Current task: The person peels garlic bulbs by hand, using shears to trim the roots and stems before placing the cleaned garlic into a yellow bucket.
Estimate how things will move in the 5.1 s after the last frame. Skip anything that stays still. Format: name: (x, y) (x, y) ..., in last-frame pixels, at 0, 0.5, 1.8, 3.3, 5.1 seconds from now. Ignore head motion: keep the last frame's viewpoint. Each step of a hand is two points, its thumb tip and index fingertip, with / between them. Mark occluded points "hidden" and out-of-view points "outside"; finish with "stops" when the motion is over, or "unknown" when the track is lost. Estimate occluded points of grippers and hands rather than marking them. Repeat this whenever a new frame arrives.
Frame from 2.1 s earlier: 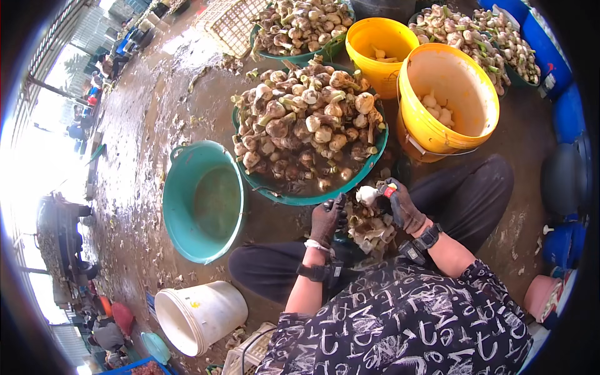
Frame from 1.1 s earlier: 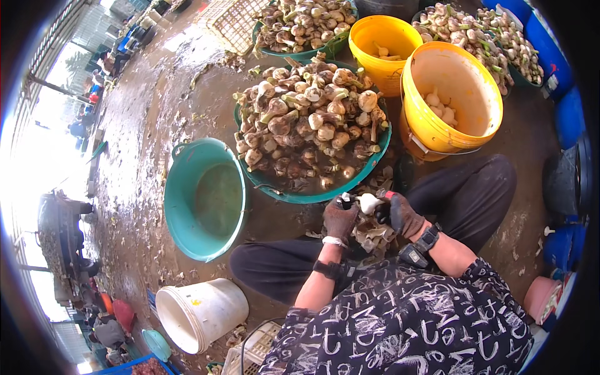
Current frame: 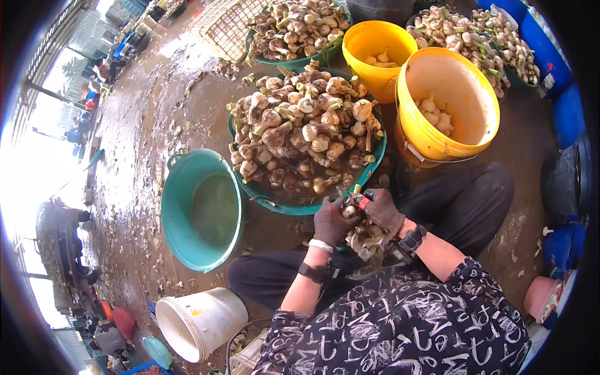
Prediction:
red-handled cutting tool: (362, 202) (379, 200) (383, 225) (382, 197) (373, 203)
garlic bulb: (350, 210) (351, 212) (366, 217) (368, 206) (364, 225)
left hand: (361, 214)/(348, 195) (366, 216)/(358, 202) (356, 227)/(355, 212) (364, 208)/(354, 201) (357, 214)/(368, 209)
right hand: (356, 197)/(358, 201) (368, 202)/(363, 204) (376, 226)/(362, 207) (375, 189)/(375, 196) (369, 200)/(363, 196)

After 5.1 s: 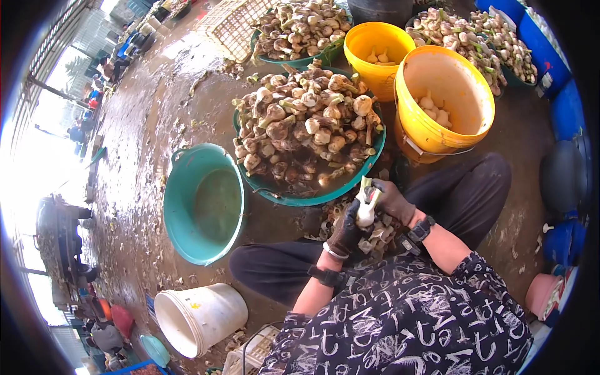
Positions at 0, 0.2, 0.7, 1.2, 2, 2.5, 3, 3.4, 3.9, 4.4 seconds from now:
red-handled cutting tool: (373, 193) (376, 199) (383, 188) (382, 196) (380, 201) (386, 192) (419, 141) (371, 182) (379, 190) (372, 198)
garlic bulb: (365, 214) (359, 208) (364, 189) (365, 190) (368, 193) (365, 192) (383, 124) hidden hidden hidden
garlic bulb: hidden hidden hidden hidden hidden hidden hidden (350, 180) (353, 197) (359, 206)
left hand: (358, 202)/(368, 198) (350, 197)/(363, 194) (357, 222)/(353, 210) (354, 198)/(352, 192) (354, 196)/(350, 191) (353, 207)/(341, 201) (339, 178)/(325, 170) (356, 183)/(347, 174) (360, 197)/(356, 188) (360, 207)/(358, 200)
right hand: (369, 190)/(363, 186) (370, 191)/(362, 183) (377, 183)/(372, 176) (376, 190)/(372, 181) (375, 194)/(374, 187) (378, 190)/(376, 184) (403, 135)/(391, 137) (366, 174)/(370, 179) (373, 181)/(366, 192) (365, 197)/(360, 198)

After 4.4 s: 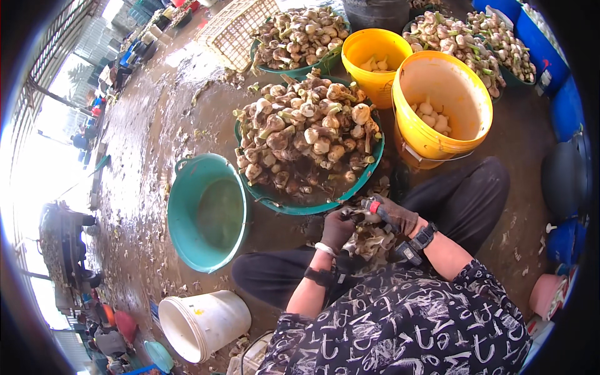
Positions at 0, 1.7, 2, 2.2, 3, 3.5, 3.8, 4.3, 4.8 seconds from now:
red-handled cutting tool: (372, 205) (390, 193) (380, 194) (379, 196) (379, 197) (399, 171) (407, 163) (384, 183) (367, 200)
garlic bulb: (359, 214) (378, 199) (361, 203) (361, 206) (365, 204) (377, 178) (460, 80) hidden hidden
left hand: (360, 214)/(358, 207) (331, 228)/(334, 221) (362, 221)/(359, 207) (358, 212)/(357, 208) (360, 204)/(363, 220) (337, 193)/(332, 194) (351, 173)/(344, 181) (355, 178)/(344, 177) (368, 212)/(357, 192)
right hand: (365, 204)/(360, 205) (383, 183)/(374, 188) (376, 185)/(363, 190) (374, 188)/(366, 192) (372, 186)/(369, 194) (397, 164)/(390, 163) (403, 147)/(384, 160) (376, 173)/(371, 185) (361, 195)/(366, 197)

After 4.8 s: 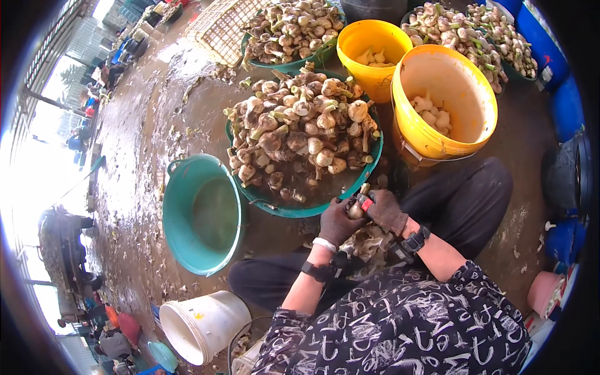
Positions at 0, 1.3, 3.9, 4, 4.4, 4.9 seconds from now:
red-handled cutting tool: (366, 202) (374, 206) (376, 223) (372, 226) (383, 189) (387, 189)
garlic bulb: (355, 209) (355, 214) (363, 216) (360, 215) (369, 202) (372, 198)
left hand: (367, 216)/(355, 195) (336, 209)/(345, 208) (360, 224)/(355, 207) (361, 225)/(355, 208) (355, 228)/(358, 223) (353, 197)/(332, 193)
right hand: (359, 198)/(364, 200) (369, 202)/(365, 194) (367, 223)/(359, 206) (366, 224)/(358, 205) (376, 182)/(375, 186) (380, 183)/(376, 193)

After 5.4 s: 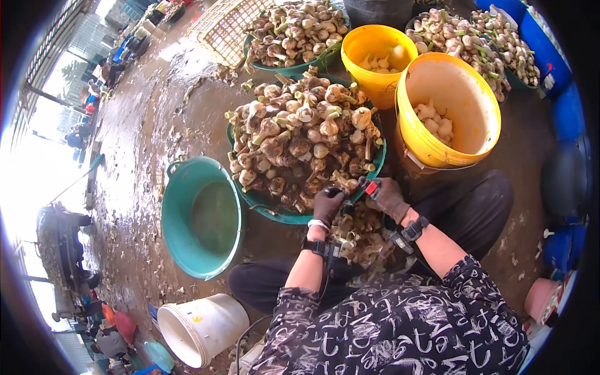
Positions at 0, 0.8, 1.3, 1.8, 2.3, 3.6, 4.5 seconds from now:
red-handled cutting tool: (370, 187) (356, 203) (372, 206) (365, 219) (368, 236) (391, 198) (370, 204)
garlic bulb: (349, 185) (346, 211) (349, 218) (355, 227) (350, 224) (377, 204) hidden
left hand: (351, 190)/(344, 187) (358, 218)/(345, 200) (362, 227)/(352, 213) (355, 230)/(356, 220) (336, 225)/(340, 217) (308, 236)/(313, 227) (351, 197)/(345, 189)
right hand: (362, 181)/(367, 186) (352, 200)/(360, 199) (363, 201)/(355, 210) (360, 217)/(355, 224) (362, 235)/(352, 209) (386, 189)/(375, 194) (364, 197)/(362, 196)

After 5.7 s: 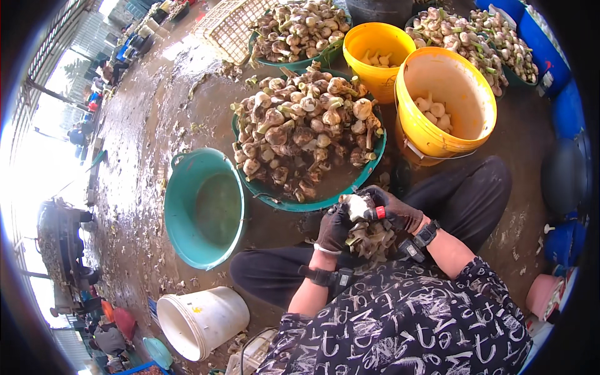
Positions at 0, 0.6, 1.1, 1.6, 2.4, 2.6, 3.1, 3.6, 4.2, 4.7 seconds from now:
red-handled cutting tool: (378, 213) (381, 198) (393, 177) (392, 173) (371, 199) (376, 194) (372, 219) (386, 182) (373, 201) (368, 202)
garlic bulb: (359, 206) (363, 207) (376, 186) (445, 95) hidden hidden hidden hidden hidden hidden
garlic bulb: hidden hidden hidden hidden (350, 206) (360, 203) (363, 215) (373, 193) (359, 209) (356, 218)
left hand: (352, 208)/(351, 199) (341, 206)/(347, 201) (336, 215)/(326, 212) (323, 185)/(312, 186) (359, 215)/(351, 195) (371, 213)/(357, 193) (355, 210)/(355, 203) (363, 229)/(364, 224) (362, 206)/(353, 188) (364, 222)/(361, 207)
right hand: (366, 211)/(359, 195) (371, 198)/(364, 200) (391, 166)/(380, 171) (390, 156)/(371, 174) (362, 194)/(358, 199) (371, 186)/(359, 195) (365, 219)/(364, 209) (380, 178)/(371, 182) (366, 197)/(367, 205) (362, 201)/(361, 200)

